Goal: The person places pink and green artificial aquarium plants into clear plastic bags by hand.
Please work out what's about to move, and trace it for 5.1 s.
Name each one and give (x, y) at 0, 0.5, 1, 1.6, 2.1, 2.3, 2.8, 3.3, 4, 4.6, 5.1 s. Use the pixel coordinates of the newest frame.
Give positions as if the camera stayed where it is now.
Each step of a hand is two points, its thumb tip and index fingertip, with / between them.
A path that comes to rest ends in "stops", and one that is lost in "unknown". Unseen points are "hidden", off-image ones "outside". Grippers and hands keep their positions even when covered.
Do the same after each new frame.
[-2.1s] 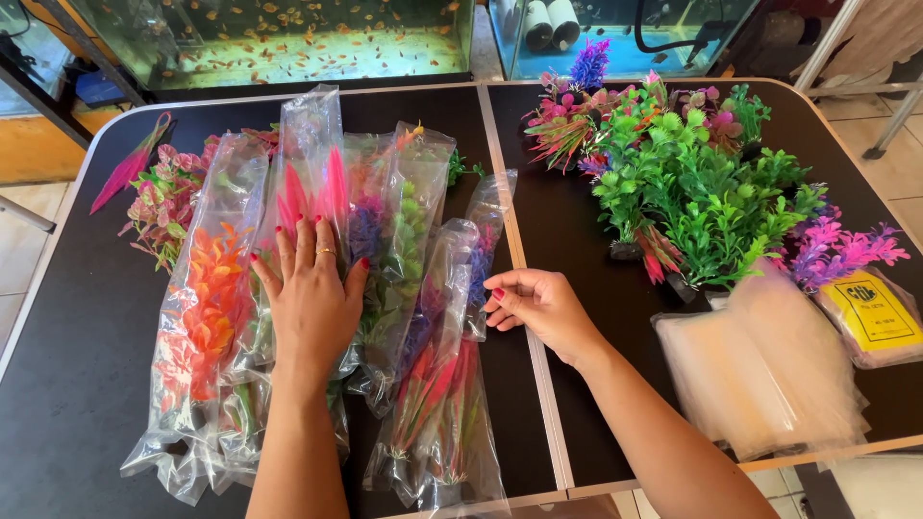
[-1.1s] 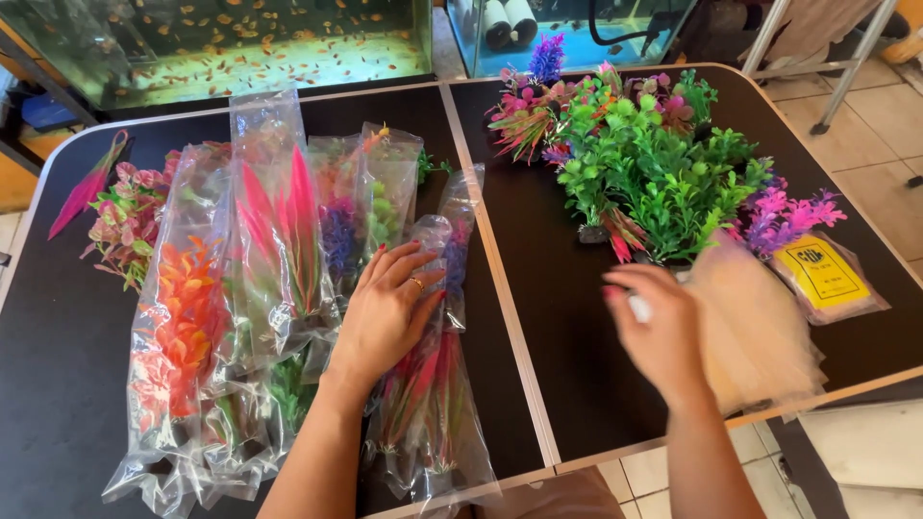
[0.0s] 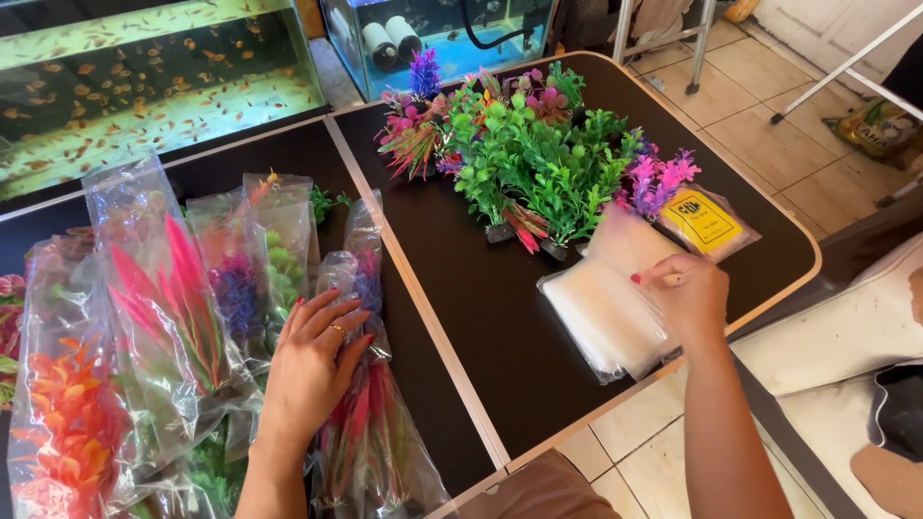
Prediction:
clear plastic bag: (642, 267) (661, 233) (686, 153) (404, 325) (386, 363) (396, 374) (409, 344) (416, 335) (411, 373) stops
left hand: (367, 338)/(366, 315) (363, 340)/(360, 318) (372, 339)/(370, 319) (346, 363)/(419, 358) (390, 350)/(371, 293) (409, 364)/(403, 317) (408, 361)/(396, 379) (416, 382)/(419, 363) (377, 334)/(380, 332) (373, 327)/(371, 339) (376, 330)/(375, 342)
right hand: (636, 274)/(642, 278) (710, 186)/(706, 186) (794, 149)/(805, 142) (443, 261)/(440, 264) (415, 266)/(392, 240) (398, 295)/(389, 297) (431, 243)/(431, 243) (436, 238)/(435, 226) (387, 286)/(384, 282) (482, 207)/(481, 187) (539, 213)/(577, 178)

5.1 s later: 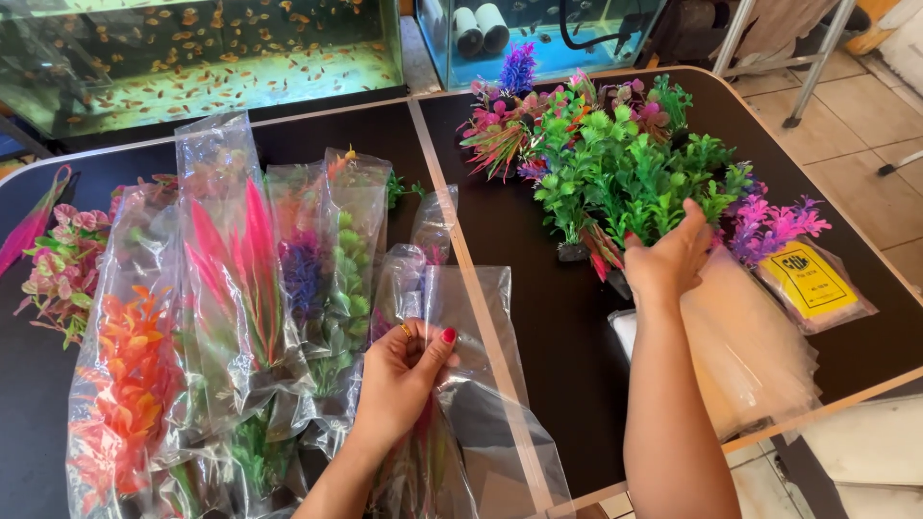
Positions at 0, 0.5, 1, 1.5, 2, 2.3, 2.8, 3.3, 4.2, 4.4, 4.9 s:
clear plastic bag: (493, 396) (490, 396) (489, 383) (489, 398) (498, 427) (498, 428) (502, 436) (505, 429) (487, 401) (487, 397) (498, 407)
green artificial plant with dark base: (652, 213) (653, 207) (677, 203) (522, 278) (477, 293) (466, 288) (463, 290) (495, 270) (509, 250) (492, 248) (493, 257)
left hand: (451, 336)/(447, 348) (450, 339)/(448, 348) (442, 333)/(443, 338) (458, 350)/(464, 334) (487, 371)/(467, 377) (475, 360)/(467, 361) (456, 349)/(439, 362) (468, 362)/(451, 319) (452, 345)/(437, 290) (448, 345)/(436, 290) (431, 328)/(436, 317)
right hand: (635, 238)/(687, 206) (629, 235)/(654, 215) (677, 203)/(696, 200) (538, 261)/(532, 226) (482, 295)/(478, 262) (480, 307)/(451, 249) (450, 354)/(441, 305) (473, 309)/(456, 276) (483, 288)/(486, 265) (506, 280)/(534, 304) (472, 316)/(480, 277)

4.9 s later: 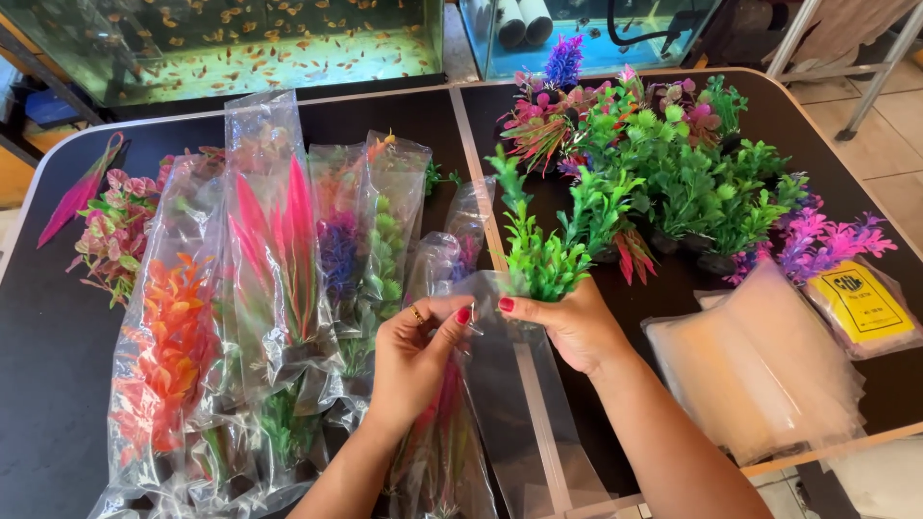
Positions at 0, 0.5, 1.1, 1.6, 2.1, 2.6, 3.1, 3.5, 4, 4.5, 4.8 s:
clear plastic bag: (526, 404) (523, 404) (511, 391) (500, 391) (493, 349) (520, 327) (524, 327) (540, 306) (546, 306) (545, 305) (516, 334)
green artificial plant with dark base: (555, 248) (546, 248) (566, 244) (538, 255) (593, 238) (620, 232) (632, 227) (641, 221) (646, 219) (649, 220) (623, 226)
left hand: (465, 318)/(470, 307) (470, 308)/(468, 314) (498, 349)/(505, 341) (486, 339)/(479, 343) (510, 374)/(489, 375) (504, 395)/(507, 396) (502, 400)/(503, 404) (485, 427)/(506, 405) (503, 419)/(506, 408) (505, 400)/(488, 421) (512, 372)/(516, 349)
right hand: (505, 309)/(516, 271) (504, 306)/(507, 263) (513, 295)/(527, 268) (496, 319)/(498, 277) (519, 283)/(535, 261) (556, 249)/(572, 233) (567, 240)/(580, 233) (578, 232)/(587, 231) (582, 228)/(592, 226) (585, 227)/(595, 226) (560, 242)/(574, 232)

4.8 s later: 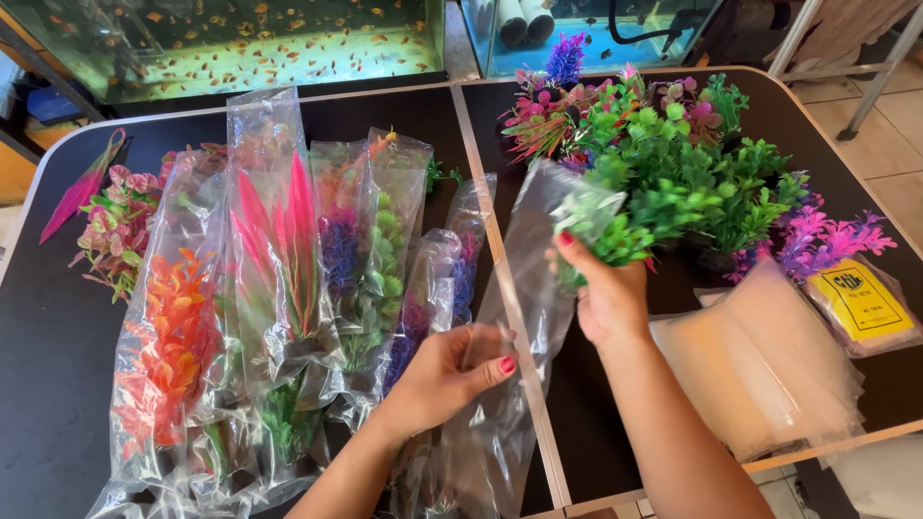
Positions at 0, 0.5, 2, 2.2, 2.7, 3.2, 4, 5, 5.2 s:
clear plastic bag: (516, 332) (474, 304) (485, 320) (476, 314) (491, 371) (500, 378) (498, 401) stops
green artificial plant with dark base: (623, 223) (552, 244) (558, 246) (553, 249) (528, 263) (536, 260) (535, 261) (540, 256) (542, 251)
left hand: (513, 370)/(517, 347) (473, 328)/(487, 320) (498, 358)/(486, 363) (505, 337)/(492, 316) (474, 311)/(458, 318) (475, 311)/(472, 300) (478, 312)/(476, 319) (468, 311)/(464, 304) (474, 319)/(454, 315)
right hand: (560, 240)/(575, 230) (524, 281)/(522, 265) (510, 290)/(522, 260) (500, 292)/(515, 252) (494, 316)/(498, 266) (490, 316)/(505, 274) (489, 321)/(498, 274) (499, 295)/(510, 261) (495, 306)/(505, 264)

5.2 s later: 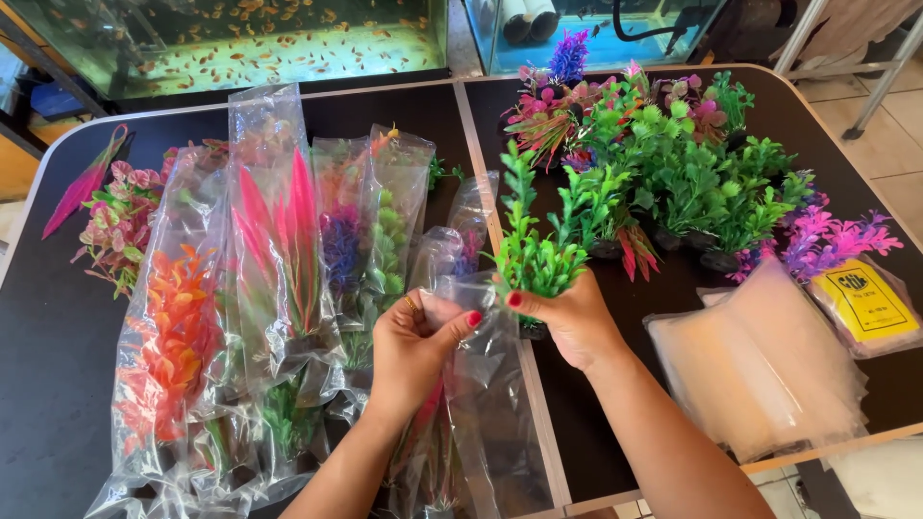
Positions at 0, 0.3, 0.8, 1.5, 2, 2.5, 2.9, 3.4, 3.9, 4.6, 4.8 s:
green artificial plant with dark base: (545, 248) (541, 252) (604, 228) (614, 230) (596, 242) (592, 246) (592, 248) (600, 243) (599, 245) (579, 251) (572, 249)
left hand: (476, 315)/(456, 311) (475, 309)/(468, 296) (486, 326)/(466, 315) (497, 341)/(484, 317) (500, 341)/(487, 320) (501, 346)/(487, 322) (501, 347)/(485, 321) (501, 341)/(485, 318) (504, 345)/(486, 321) (499, 342)/(481, 318) (496, 336)/(483, 319)
right hand: (497, 302)/(507, 261) (498, 301)/(511, 260) (545, 253)/(558, 222) (575, 246)/(594, 223) (548, 269)/(566, 235) (534, 274)/(558, 251) (528, 275)/(553, 252) (542, 271)/(561, 247) (546, 277)/(562, 248) (528, 278)/(545, 252) (523, 277)/(542, 245)

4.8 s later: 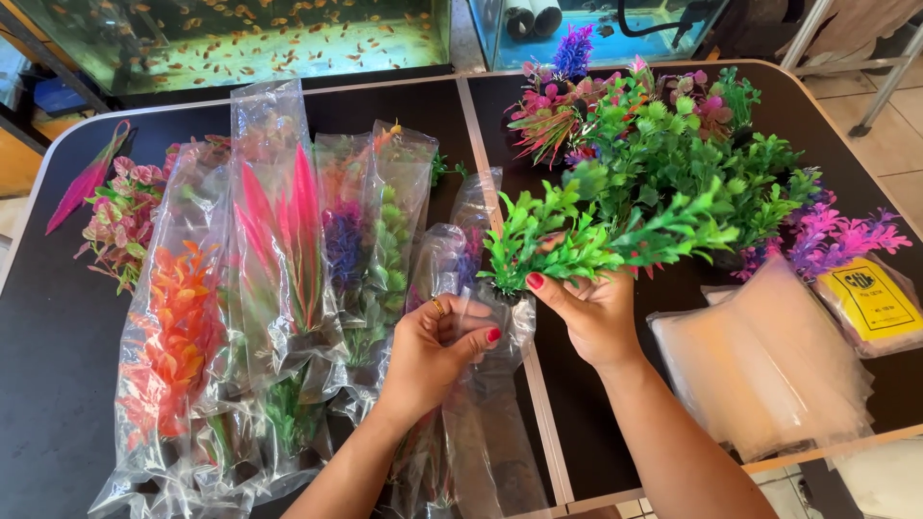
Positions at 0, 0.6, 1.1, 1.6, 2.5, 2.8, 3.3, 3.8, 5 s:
green artificial plant with dark base: (577, 245) (584, 242) (607, 240) (603, 247) (580, 249) (575, 252) (580, 253) (574, 259) (577, 265)
right hand: (528, 274)/(547, 242) (535, 268)/(553, 243) (554, 268)/(570, 241) (545, 276)/(561, 248) (529, 278)/(551, 245) (524, 284)/(542, 252) (531, 282)/(548, 256) (525, 289)/(545, 260) (526, 292)/(540, 262)

